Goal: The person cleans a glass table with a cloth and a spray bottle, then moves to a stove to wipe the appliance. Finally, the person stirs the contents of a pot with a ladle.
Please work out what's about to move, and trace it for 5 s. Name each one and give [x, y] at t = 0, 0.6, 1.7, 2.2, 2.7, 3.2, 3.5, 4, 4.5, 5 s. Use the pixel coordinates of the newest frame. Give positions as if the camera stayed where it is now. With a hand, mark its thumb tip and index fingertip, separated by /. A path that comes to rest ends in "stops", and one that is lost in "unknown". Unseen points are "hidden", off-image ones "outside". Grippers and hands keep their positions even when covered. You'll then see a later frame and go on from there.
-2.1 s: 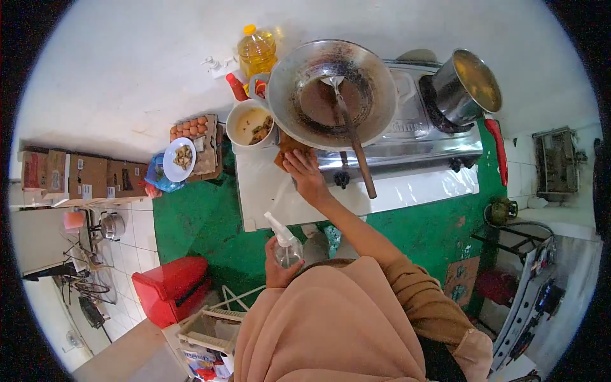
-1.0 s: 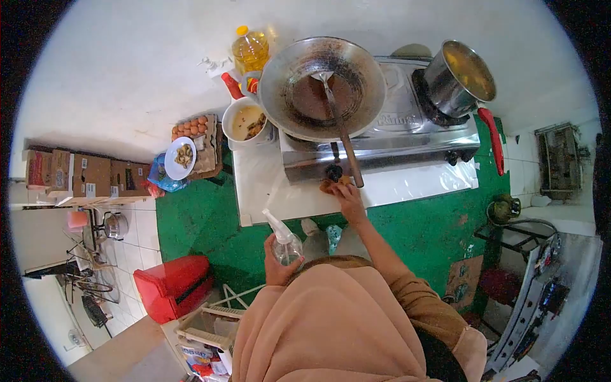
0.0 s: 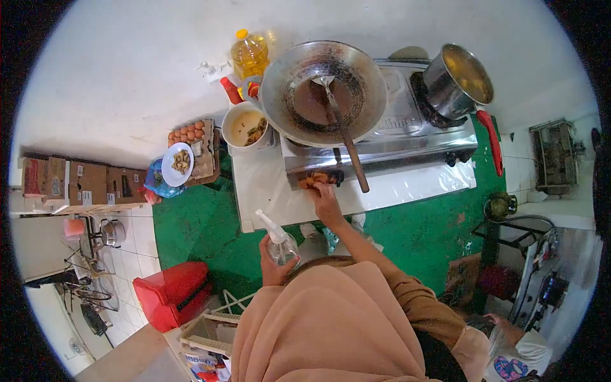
orange-brown cloth: [313, 180] [366, 163] [394, 163] [415, 160] [419, 150] [436, 139] [373, 170] [393, 176] [280, 195] [254, 195]
clear spray bottle: [280, 244] [284, 243] hidden [321, 230] [338, 230] [339, 231] [336, 227] [298, 241] [253, 248] [232, 245]
right hand: [315, 197]/[310, 188] [364, 189]/[363, 174] [396, 171]/[402, 162] [420, 170]/[423, 159] [427, 161]/[433, 153] [437, 148]/[442, 141] [374, 182]/[373, 174] [388, 186]/[390, 175] [283, 214]/[278, 203] [266, 206]/[256, 203]

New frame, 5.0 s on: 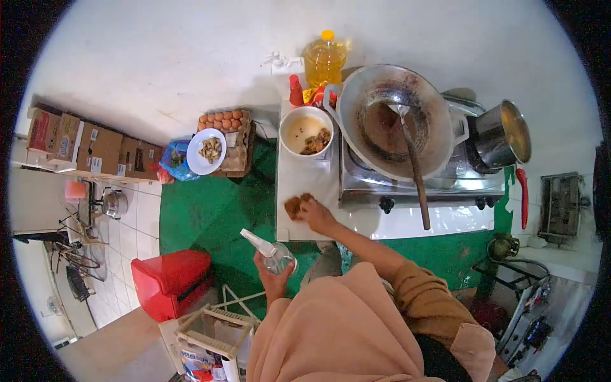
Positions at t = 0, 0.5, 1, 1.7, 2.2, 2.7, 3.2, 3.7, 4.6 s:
orange-brown cloth: [297, 204] [322, 216] stops
clear spray bottle: [275, 256] [296, 200] [312, 180] stops
metal ladle with dark wooden handle: [413, 159] [413, 159] [431, 148] [562, 157] [547, 130] [532, 123] [533, 135] [543, 141] [563, 150]
left hand: [294, 264]/[263, 247] [317, 207]/[285, 185] [327, 192]/[295, 179] [381, 235]/[378, 230] [521, 204]/[515, 205] [526, 201]/[523, 205] stops
right hand: [307, 217]/[297, 213] [419, 204]/[431, 192] [435, 202]/[450, 181] [573, 198]/[575, 191] [563, 146]/[562, 142] [544, 132]/[545, 132] [549, 135]/[547, 136] [560, 148]/[557, 144] [578, 177]/[578, 163]

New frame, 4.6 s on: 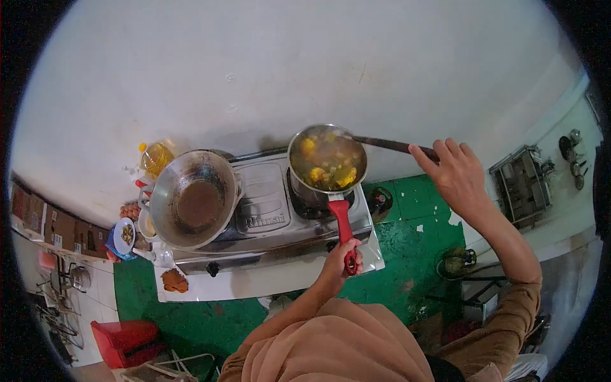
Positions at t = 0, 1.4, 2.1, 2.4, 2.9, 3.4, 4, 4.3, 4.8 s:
metal ladle with dark wooden handle: [382, 143] [367, 145] [376, 142] [386, 145] [355, 138] [344, 134] [361, 134] [371, 139] [388, 147]
right hand: [435, 164]/[416, 144] [383, 134]/[383, 135] [412, 144]/[401, 135] [432, 155]/[414, 140] [392, 137]/[377, 134] [364, 131]/[356, 128] [382, 126]/[375, 123] [398, 133]/[392, 131] [434, 159]/[420, 144]

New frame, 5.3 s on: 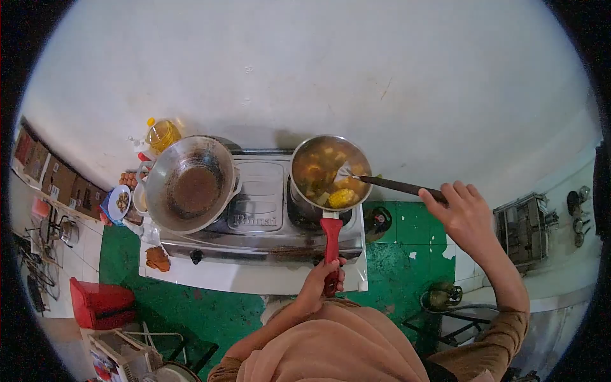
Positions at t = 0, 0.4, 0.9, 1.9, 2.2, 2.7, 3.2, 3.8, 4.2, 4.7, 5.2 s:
metal ladle with dark wooden handle: [392, 184] [362, 174] [359, 163] [372, 145] [354, 146] [367, 155] [380, 163] [386, 166] [385, 178] [376, 163] [344, 169]
left hand: [334, 260]/[343, 261] [336, 261]/[344, 262] [336, 261]/[346, 263] [329, 253]/[344, 256] [324, 248]/[343, 254] stops
right hand: [441, 209]/[427, 192] [398, 184]/[385, 173] [379, 162]/[374, 158] [423, 160]/[404, 143] [390, 152]/[378, 142] [383, 149]/[387, 147] [399, 156]/[400, 157] [417, 166]/[413, 163] [429, 201]/[416, 182] [436, 173]/[415, 163] [381, 164]/[369, 158]

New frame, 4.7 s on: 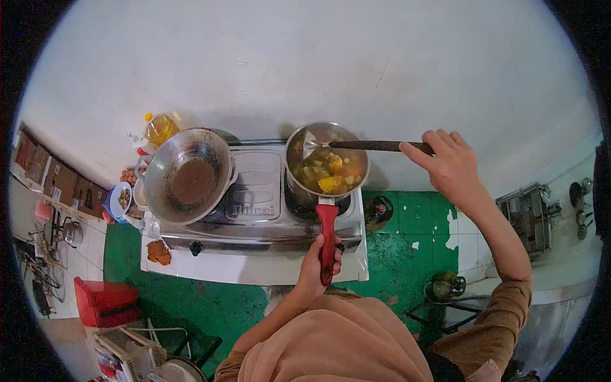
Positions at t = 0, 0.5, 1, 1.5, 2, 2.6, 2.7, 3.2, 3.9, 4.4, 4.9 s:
metal ladle with dark wooden handle: [368, 145] [338, 153] [337, 136] [349, 138] [371, 139] [374, 137] [361, 138] [346, 138] [366, 132] [377, 146] [381, 160]
right hand: [430, 154]/[407, 143] [375, 147]/[362, 141] [364, 129]/[350, 125] [370, 129]/[370, 128] [404, 138]/[395, 130] [432, 149]/[410, 131] [415, 146]/[394, 131] [373, 135]/[364, 129] [389, 121]/[396, 123] [414, 152]/[408, 143] [429, 177]/[413, 160]

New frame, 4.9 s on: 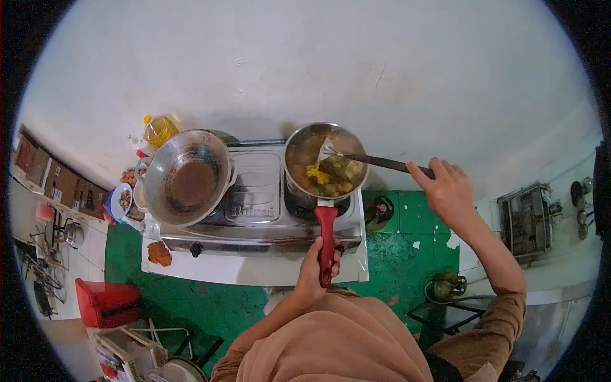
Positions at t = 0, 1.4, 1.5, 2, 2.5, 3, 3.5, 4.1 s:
metal ladle with dark wooden handle: [380, 162] [381, 144] [370, 140] [353, 143] [368, 151] [376, 151] [375, 154] [388, 152]
right hand: [429, 180]/[413, 162] [423, 165]/[413, 146] [419, 161]/[403, 142] [375, 144]/[375, 142] [386, 143]/[388, 142] [400, 149]/[397, 142] [409, 160]/[404, 150] [440, 175]/[422, 154]

